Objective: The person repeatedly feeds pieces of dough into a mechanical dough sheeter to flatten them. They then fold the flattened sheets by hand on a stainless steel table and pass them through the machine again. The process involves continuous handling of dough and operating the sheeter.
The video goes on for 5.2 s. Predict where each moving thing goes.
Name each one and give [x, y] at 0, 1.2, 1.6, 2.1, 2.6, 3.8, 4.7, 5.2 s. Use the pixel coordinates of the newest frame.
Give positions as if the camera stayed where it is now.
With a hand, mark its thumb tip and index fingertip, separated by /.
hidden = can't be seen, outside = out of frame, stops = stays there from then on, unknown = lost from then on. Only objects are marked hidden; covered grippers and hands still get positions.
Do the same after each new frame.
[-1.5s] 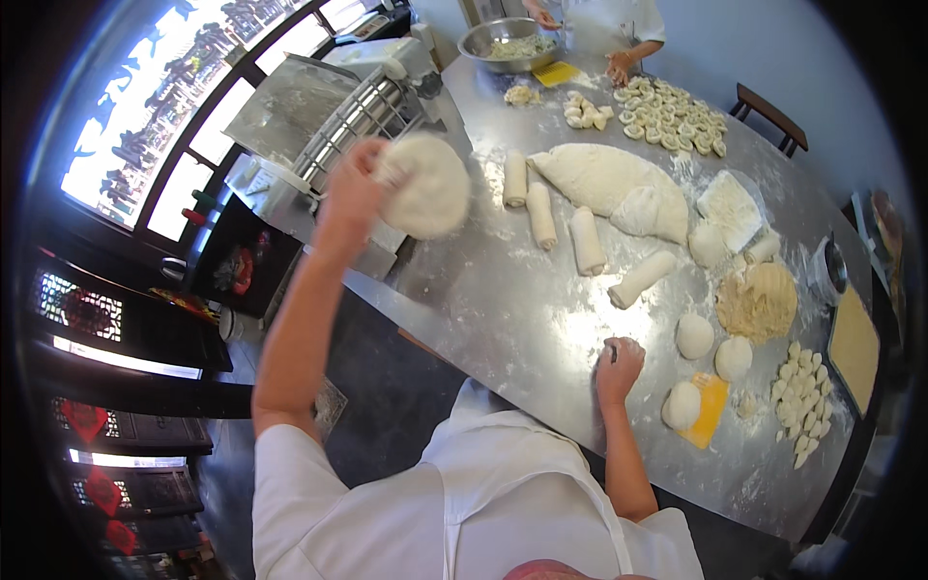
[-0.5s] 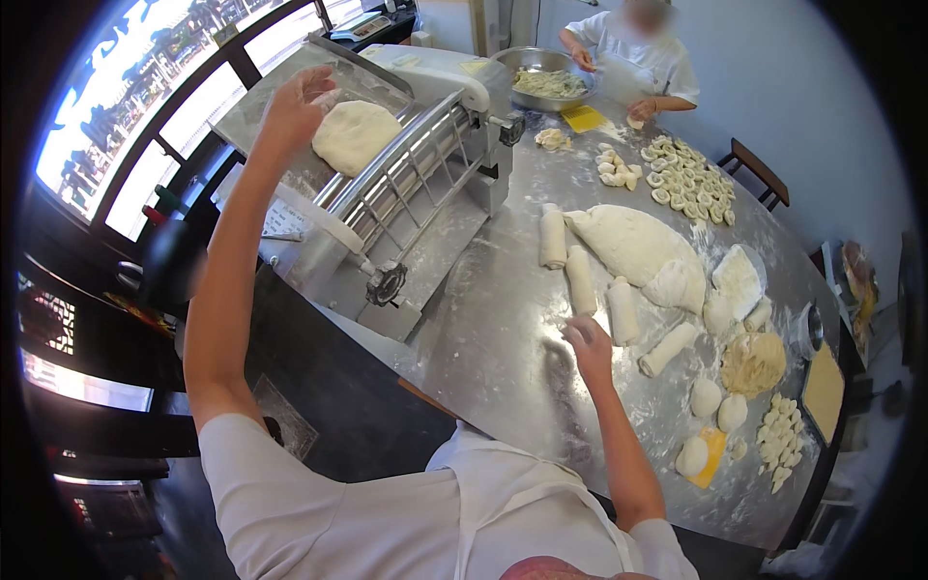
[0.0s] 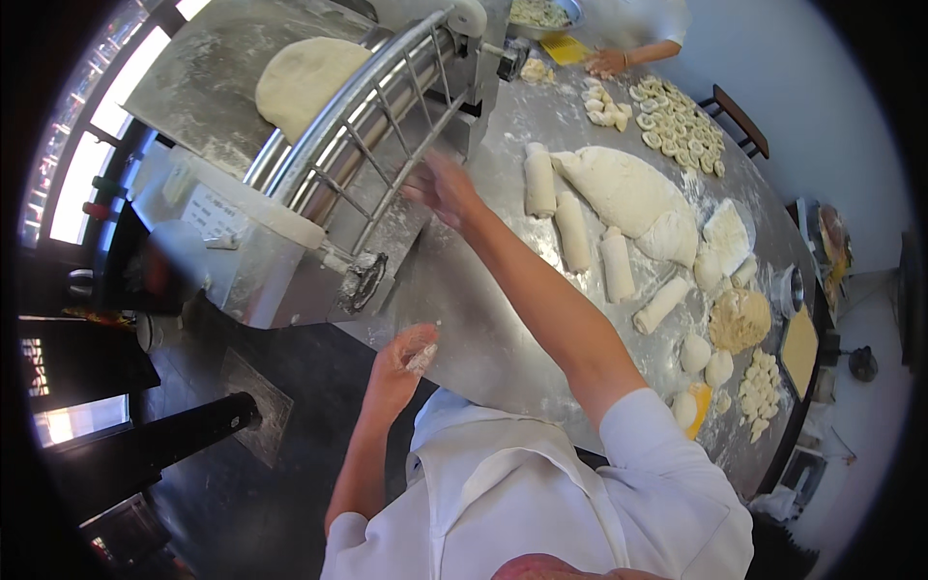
piece of white dough: [310, 87] [411, 168] [430, 177] [490, 210] [615, 361] [612, 373] [621, 384] [594, 359]
left hand: [434, 351]/[434, 331] [382, 202]/[398, 180] [371, 182]/[394, 161] [383, 179]/[420, 151] [519, 324]/[511, 313] [562, 423]/[586, 399] [585, 351]/[579, 327] [551, 336]/[537, 319]
right hand: [428, 146]/[410, 151] [459, 167]/[450, 165] [491, 185]/[483, 180] [549, 226]/[540, 219] [611, 359]/[617, 358] [565, 312]/[587, 287] [629, 389]/[650, 380] [567, 347]/[587, 322]

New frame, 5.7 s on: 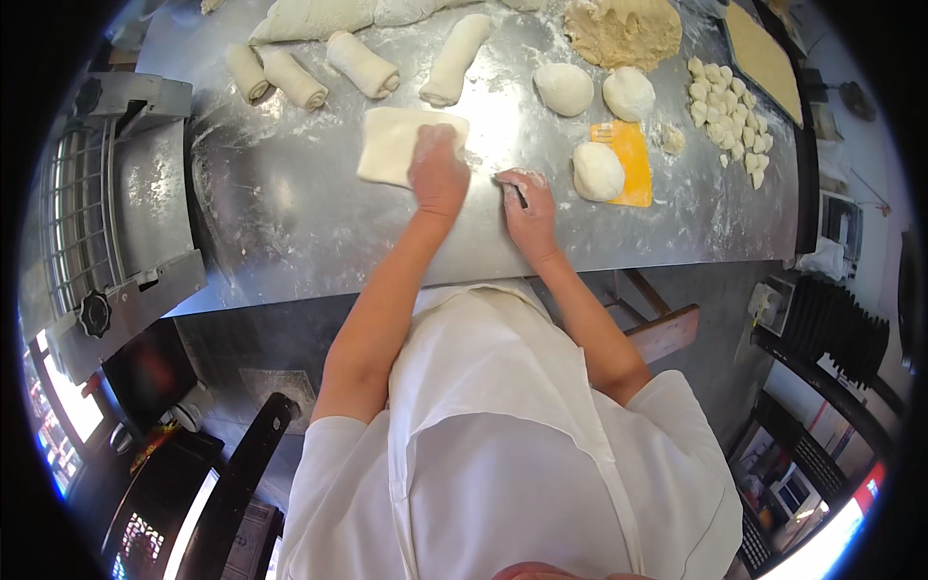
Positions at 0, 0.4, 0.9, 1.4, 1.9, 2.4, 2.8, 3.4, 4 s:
piece of white dough: [410, 148] [403, 170] [372, 198] [371, 188] [386, 196] [391, 195] [386, 195] [387, 201] hidden
left hand: [448, 155]/[446, 132] [363, 166]/[350, 156] [367, 142]/[330, 121] [401, 218]/[393, 171] [386, 255]/[400, 220] [329, 265]/[319, 236] [339, 220]/[317, 203] [343, 197]/[332, 194] unknown
right hand: [509, 186]/[503, 176] [516, 176]/[511, 165] [500, 180]/[492, 167] [398, 146]/[404, 128] [356, 144]/[369, 107] [300, 173]/[318, 120] [350, 195]/[357, 151] [443, 155]/[442, 149] [442, 153]/[439, 152]

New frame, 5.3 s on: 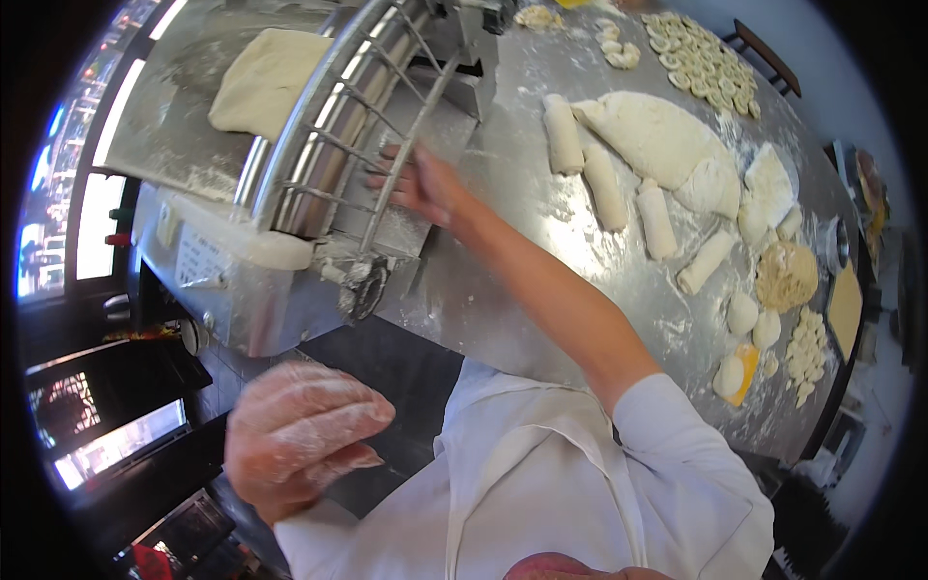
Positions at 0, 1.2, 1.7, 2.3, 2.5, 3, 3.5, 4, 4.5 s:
piece of white dough: [273, 84] [416, 145] [452, 163] [573, 294] [594, 303] [587, 308] [589, 305] [591, 298] [632, 318]
left hand: [390, 470]/[382, 411] [404, 208]/[418, 181] [377, 172]/[396, 145] [495, 252]/[507, 239] [520, 272]/[520, 259] [528, 284]/[519, 269] [542, 293]/[535, 278] [547, 239]/[497, 232] [614, 313]/[598, 283]
right hand: [411, 137]/[381, 153] [474, 147]/[475, 143] [536, 166]/[537, 163] [632, 305]/[634, 305] [645, 315]/[646, 314] [567, 264]/[561, 252] [565, 255]/[558, 253] [676, 322]/[675, 314] [671, 328]/[671, 322]

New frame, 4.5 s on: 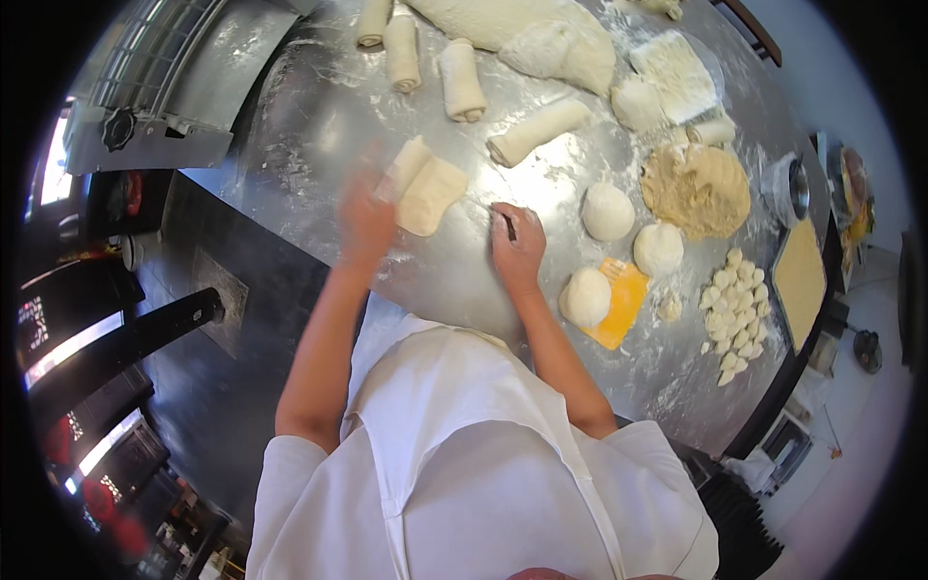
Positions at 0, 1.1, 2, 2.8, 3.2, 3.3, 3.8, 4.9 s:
piece of white dough: [422, 187] [497, 212] [604, 158] stops
piece of white dough: [606, 212] [606, 212] [602, 205] [447, 204] [441, 194] [446, 191] [404, 194] [384, 186]
left hand: [400, 179]/[377, 142] [487, 241]/[486, 194] [487, 218]/[491, 211] [369, 195]/[375, 178] [364, 209]/[372, 194] [366, 203]/[374, 187] [382, 169]/[421, 185] [417, 175]/[403, 122]
right hand: [501, 219]/[499, 210] [533, 225]/[538, 218] [583, 210]/[634, 190] [410, 203]/[441, 168] [410, 154]/[442, 128] [426, 157]/[459, 140] [384, 206]/[401, 197] [703, 97]/[694, 97]

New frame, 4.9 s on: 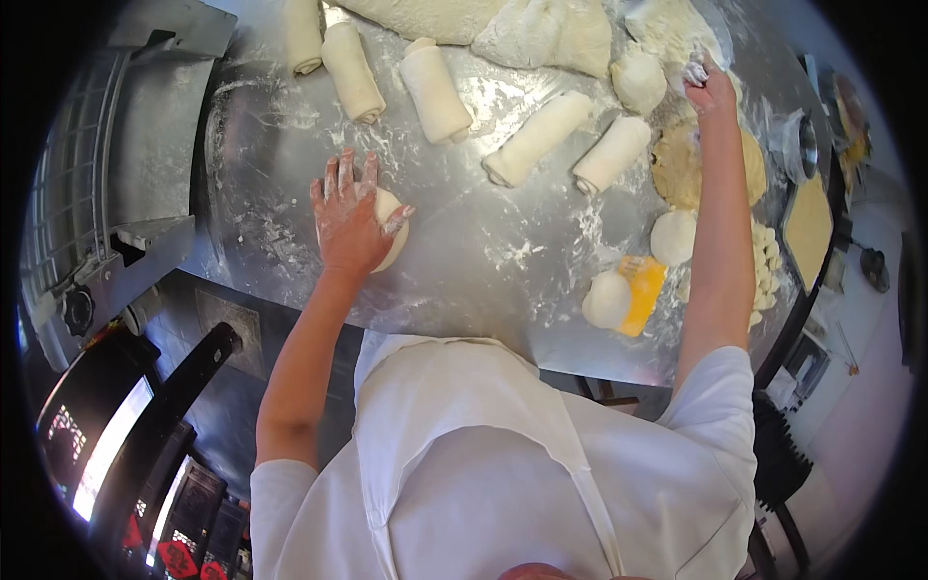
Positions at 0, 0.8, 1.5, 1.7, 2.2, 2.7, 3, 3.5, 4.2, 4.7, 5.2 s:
piece of white dough: [374, 229] [370, 214] [395, 215] [336, 198] [436, 207] [142, 207] hidden [64, 131] hidden hidden [67, 161]
left hand: [406, 206]/[372, 153] [336, 215]/[330, 188] [379, 221]/[363, 203] [342, 214]/[327, 190] [447, 237]/[455, 209] [92, 237]/[91, 193] unknown
right hand: [700, 48]/[689, 48] [379, 212]/[381, 185] [483, 227]/[488, 214] [488, 242]/[487, 237] [496, 239]/[496, 232] [485, 233]/[482, 225] [492, 229]/[488, 222] [441, 209]/[437, 197] [166, 78]/[163, 89] [131, 93]/[126, 101] [180, 76]/[174, 77]

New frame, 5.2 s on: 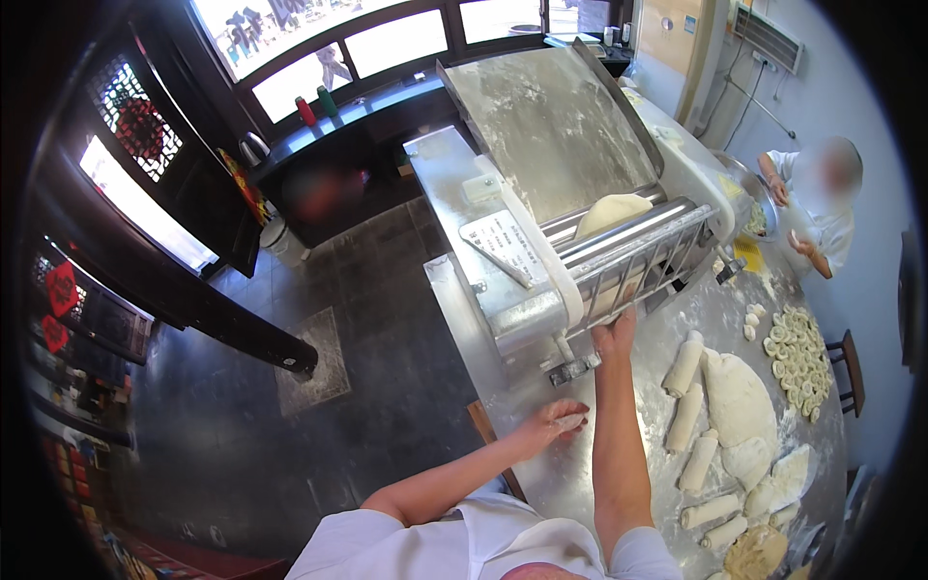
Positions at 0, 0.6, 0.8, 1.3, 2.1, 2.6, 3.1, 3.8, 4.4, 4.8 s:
piece of white dough: [615, 239] [643, 318] [653, 330] [668, 426] [663, 547] [653, 535] [651, 524] [645, 539] [651, 523] [617, 551]
left hand: [583, 417]/[589, 410] [586, 318]/[609, 309] [584, 308]/[606, 299] [607, 377]/[619, 382] [594, 511]/[614, 493] [578, 558]/[612, 544] [579, 535]/[606, 525] [633, 519]/[651, 500] [599, 491]/[610, 474] [573, 553]/[593, 546]
right hand: [630, 289]/[620, 276] [658, 337]/[657, 327] [665, 353]/[665, 344] [676, 450]/[678, 446] [637, 527]/[645, 525] [647, 505]/[663, 495] [629, 486]/[661, 476] [625, 578]/[632, 576] [620, 568]/[625, 565] [626, 573]/[632, 571]

